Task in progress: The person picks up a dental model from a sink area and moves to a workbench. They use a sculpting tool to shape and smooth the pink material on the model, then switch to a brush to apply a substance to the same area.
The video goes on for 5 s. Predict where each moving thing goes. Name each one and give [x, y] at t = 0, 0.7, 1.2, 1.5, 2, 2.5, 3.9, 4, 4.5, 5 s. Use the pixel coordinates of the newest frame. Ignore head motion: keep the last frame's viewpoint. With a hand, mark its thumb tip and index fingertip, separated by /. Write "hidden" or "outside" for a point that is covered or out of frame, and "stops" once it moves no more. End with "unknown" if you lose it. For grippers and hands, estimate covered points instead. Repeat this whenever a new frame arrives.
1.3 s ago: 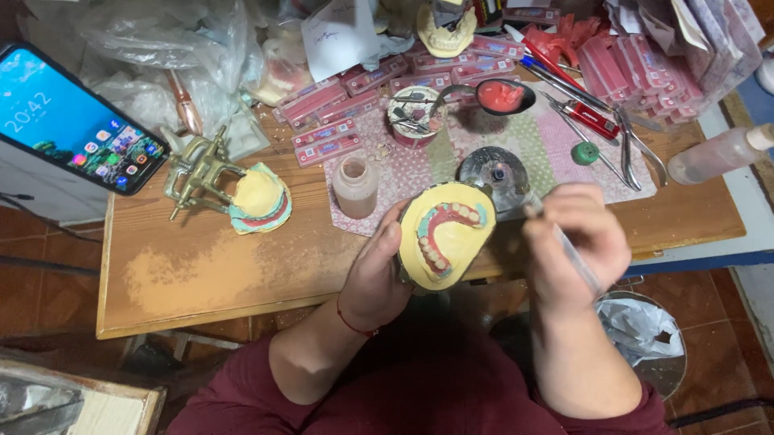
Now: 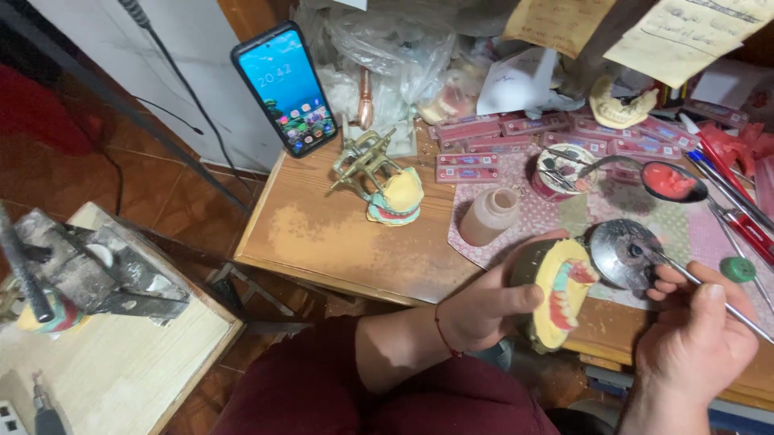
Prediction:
thin metal sculpting tool: [714, 296] [710, 299] [697, 326] [612, 347] [599, 352] [602, 348] [639, 365] [645, 368] [762, 307] [709, 290]
left hand: [537, 291]/[566, 238] [517, 255]/[561, 246] [522, 258]/[565, 245] [519, 257]/[570, 244] [514, 254]/[567, 249] [514, 254]/[572, 248] [530, 267]/[584, 258] [531, 270]/[586, 258] [524, 271]/[574, 250] [546, 322]/[561, 243]
right hand: [709, 289]/[692, 285] [716, 288]/[694, 270] [684, 311]/[679, 289] [584, 324]/[613, 337] [570, 331]/[593, 340] [570, 323]/[598, 334] [594, 345]/[626, 352] [599, 352]/[632, 356] [712, 286]/[726, 282] [726, 279]/[685, 264]

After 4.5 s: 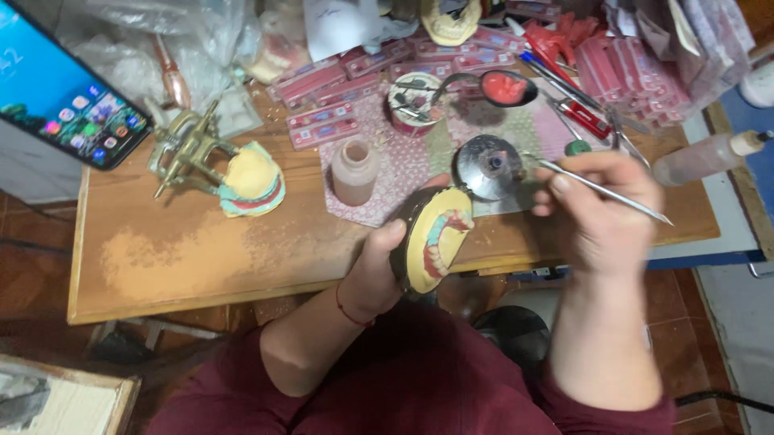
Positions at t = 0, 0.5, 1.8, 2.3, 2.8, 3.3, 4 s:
yellow dental model in dark metal flask: [435, 239] [446, 230] [447, 227] [443, 227] [444, 227] [446, 227] [456, 240]
thin metal sculpting tool: [595, 186] [560, 181] [573, 289] [556, 289] [555, 294] [555, 301] [607, 234]
left hand: [401, 222]/[445, 183] [430, 267]/[432, 180] [450, 267]/[419, 180] [455, 273]/[417, 181] [456, 270]/[419, 180] [460, 273]/[419, 179] [474, 304]/[431, 180]
right hand: [557, 180]/[567, 173] [570, 168]/[539, 164] [564, 282]/[533, 261] [533, 262]/[515, 256] [522, 269]/[510, 256] [521, 278]/[511, 260] [612, 234]/[580, 234]

